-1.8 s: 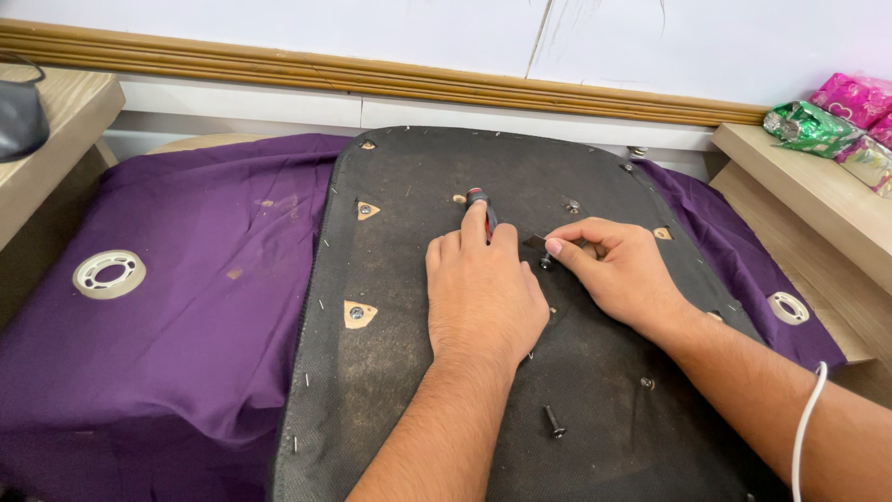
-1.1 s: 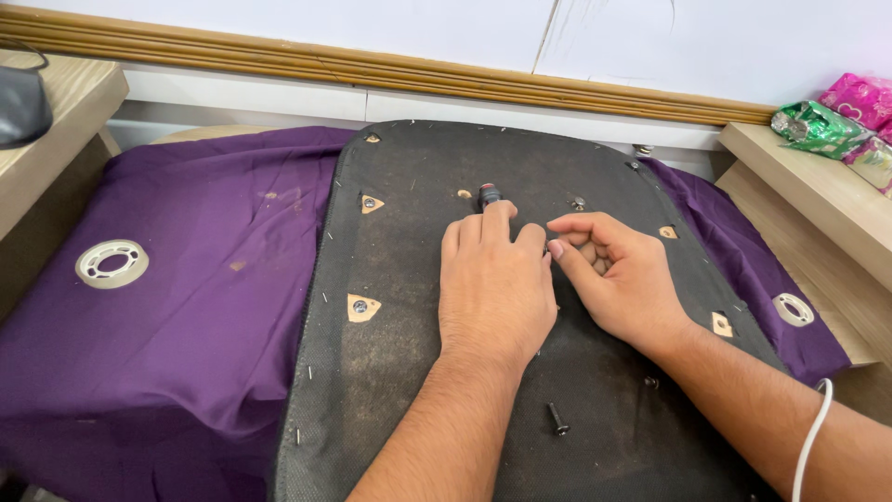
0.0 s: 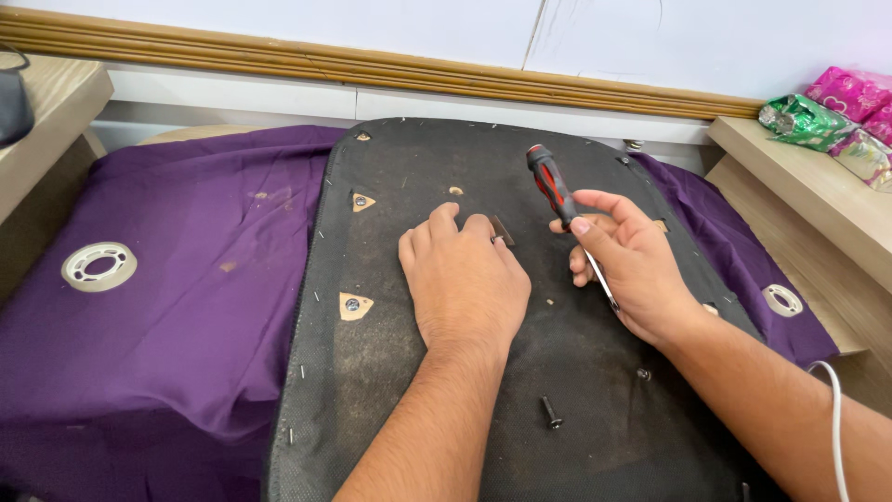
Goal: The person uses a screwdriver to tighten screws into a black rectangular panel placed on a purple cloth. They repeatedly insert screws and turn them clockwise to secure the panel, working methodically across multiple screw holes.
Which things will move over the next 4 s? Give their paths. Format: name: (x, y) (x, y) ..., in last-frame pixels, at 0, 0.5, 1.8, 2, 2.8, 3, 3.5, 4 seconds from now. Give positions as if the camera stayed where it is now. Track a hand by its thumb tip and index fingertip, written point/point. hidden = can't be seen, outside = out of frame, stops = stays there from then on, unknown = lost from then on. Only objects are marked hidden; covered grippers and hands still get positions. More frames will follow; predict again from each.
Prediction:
black and red screwdriver: (560, 204) (554, 208) (528, 236) (531, 234) (545, 230) (544, 230) (551, 219) (549, 226)
left hand: (498, 243)/(484, 233) (494, 259)/(488, 234) (494, 255)/(497, 250) (494, 252)/(497, 249) (496, 245)/(494, 239) (494, 254)/(494, 245) stops
right hand: (580, 223)/(575, 201) (573, 239)/(565, 204) (542, 271)/(543, 226) (548, 272)/(552, 226) (563, 263)/(572, 233) (560, 263)/(572, 233) (561, 259)/(576, 217) (561, 265)/(571, 230)

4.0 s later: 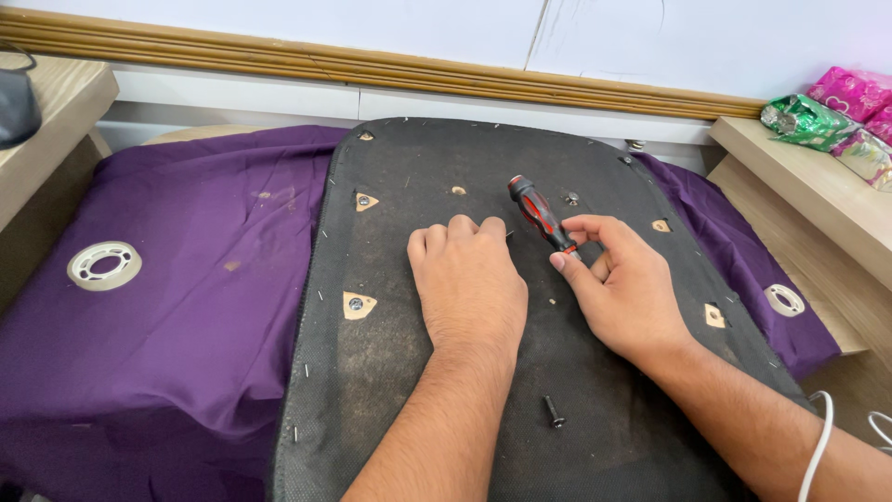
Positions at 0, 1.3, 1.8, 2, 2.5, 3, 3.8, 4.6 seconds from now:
black and red screwdriver: (548, 224) (533, 219) (533, 219) (533, 219) (533, 219) (533, 219) (534, 226) (575, 219)
small metal plate with bolt: (509, 234) (566, 246) (560, 238) (552, 240) (551, 244) (553, 244) (527, 230) (520, 233)
left hand: (492, 260)/(494, 248) (560, 259)/(550, 255) (550, 240)/(543, 249) (550, 244)/(536, 251) (545, 249)/(536, 257) (546, 249)/(537, 260) (527, 236)/(512, 240) (512, 240)/(503, 246)
right hand: (560, 264)/(570, 229) (588, 251)/(575, 231) (575, 253)/(561, 233) (569, 255)/(556, 238) (562, 261)/(549, 237) (565, 262)/(551, 241) (556, 260)/(563, 226) (586, 250)/(593, 223)

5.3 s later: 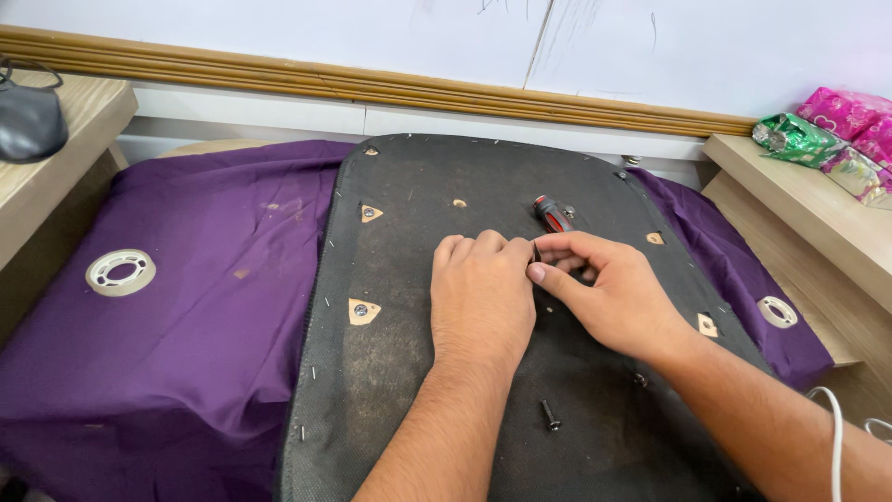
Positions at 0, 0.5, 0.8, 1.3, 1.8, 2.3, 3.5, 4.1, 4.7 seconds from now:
black and red screwdriver: (559, 223) (559, 223) (559, 223) (559, 223) (559, 223) (559, 223) (559, 223) (592, 216) (571, 259)
small metal plate with bolt: (535, 252) (537, 260) (539, 262) (530, 256) (520, 250) (523, 254) (512, 261) stops
left hand: (524, 261)/(524, 256) (524, 269)/(516, 268) (528, 288)/(514, 274) (525, 274)/(511, 279) (522, 255)/(509, 273) (522, 258)/(507, 274) (507, 258)/(498, 267) stops
right hand: (539, 274)/(537, 252) (543, 268)/(542, 257) (540, 258)/(547, 261) (540, 258)/(544, 263) (530, 259)/(534, 255) (532, 273)/(529, 263) (566, 263)/(562, 238) (604, 252)/(601, 233) (593, 279)/(585, 251)

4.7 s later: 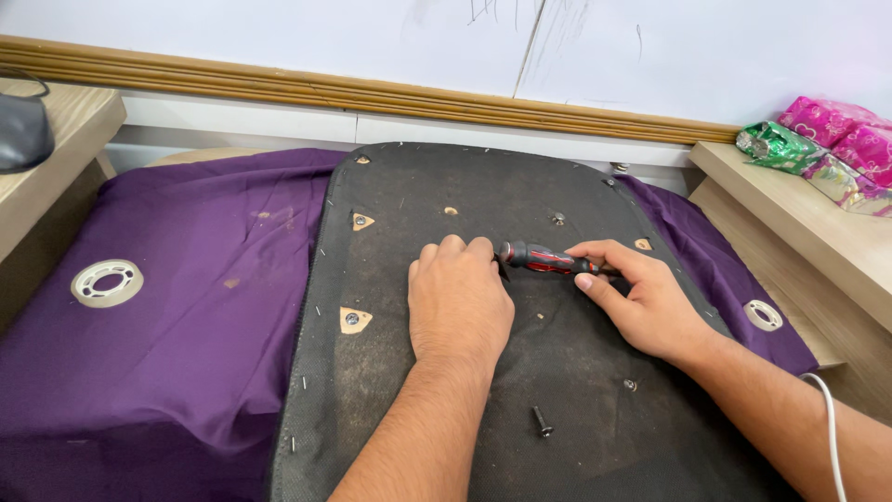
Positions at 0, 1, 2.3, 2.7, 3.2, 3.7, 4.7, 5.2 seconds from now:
black and red screwdriver: (557, 262) (514, 239) (601, 243) (603, 238) (589, 242) (597, 246) (570, 270) (568, 253)
left hand: (493, 263)/(488, 265) (499, 262)/(488, 260) (493, 262)/(493, 260) (486, 274)/(489, 261) (486, 281)/(492, 262) (490, 281)/(496, 265) (494, 272)/(496, 261) (511, 263)/(503, 261)
right hand: (581, 282)/(573, 254) (536, 271)/(539, 235) (620, 256)/(617, 241) (614, 256)/(622, 238) (604, 261)/(614, 245) (610, 268)/(623, 249) (585, 287)/(598, 266) (585, 271)/(583, 249)

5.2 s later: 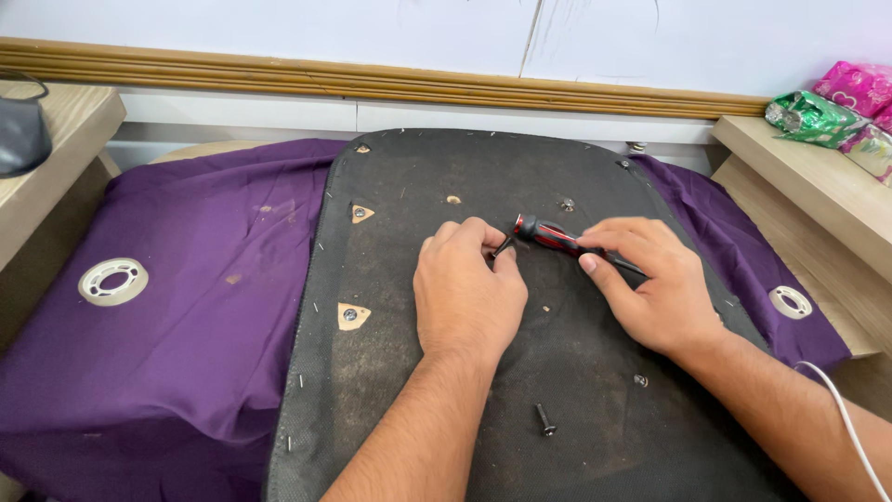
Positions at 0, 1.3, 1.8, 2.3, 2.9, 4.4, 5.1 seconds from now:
black and red screwdriver: (564, 243) (529, 236) (529, 236) (529, 236) (529, 236) (603, 244) (615, 252)
small metal plate with bolt: (502, 247) (574, 289) (559, 271) (557, 273) (551, 265) (514, 265) hidden
left hand: (507, 253)/(499, 252) (563, 303)/(567, 298) (553, 284)/(551, 275) (547, 278)/(541, 270) (537, 273)/(540, 266) (490, 278)/(489, 263) (502, 269)/(499, 260)
right hand: (586, 260)/(584, 237) (570, 258)/(562, 244) (573, 270)/(545, 245) (575, 286)/(553, 263) (557, 282)/(549, 271) (610, 268)/(628, 237) (618, 273)/(640, 243)

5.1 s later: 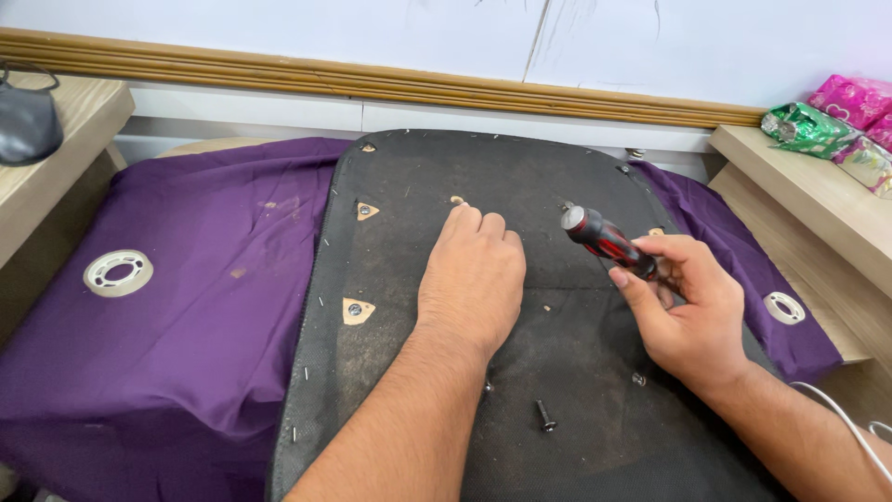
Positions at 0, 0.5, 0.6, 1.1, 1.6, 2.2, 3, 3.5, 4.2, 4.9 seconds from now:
black and red screwdriver: (617, 248) (586, 256) (623, 245) (600, 245) (547, 226) stops
small metal plate with bolt: hidden hidden hidden (512, 261) (524, 258) (527, 269) (531, 277) (528, 278) (526, 269) (538, 270)
left hand: (503, 266)/(500, 257) (502, 263)/(496, 258) (503, 261)/(497, 260) (485, 278)/(489, 262) (519, 268)/(507, 258) (535, 287)/(515, 259) (543, 294)/(518, 261) (526, 293)/(517, 260) (510, 280)/(504, 256) (518, 289)/(506, 261)
right hand: (617, 272)/(639, 242) (599, 283)/(612, 254) (621, 274)/(642, 245) (606, 273)/(617, 245) (572, 281)/(567, 255) (538, 265)/(532, 238) (539, 277)/(537, 258) (538, 280)/(535, 238) (544, 270)/(542, 232) (555, 260)/(540, 249)

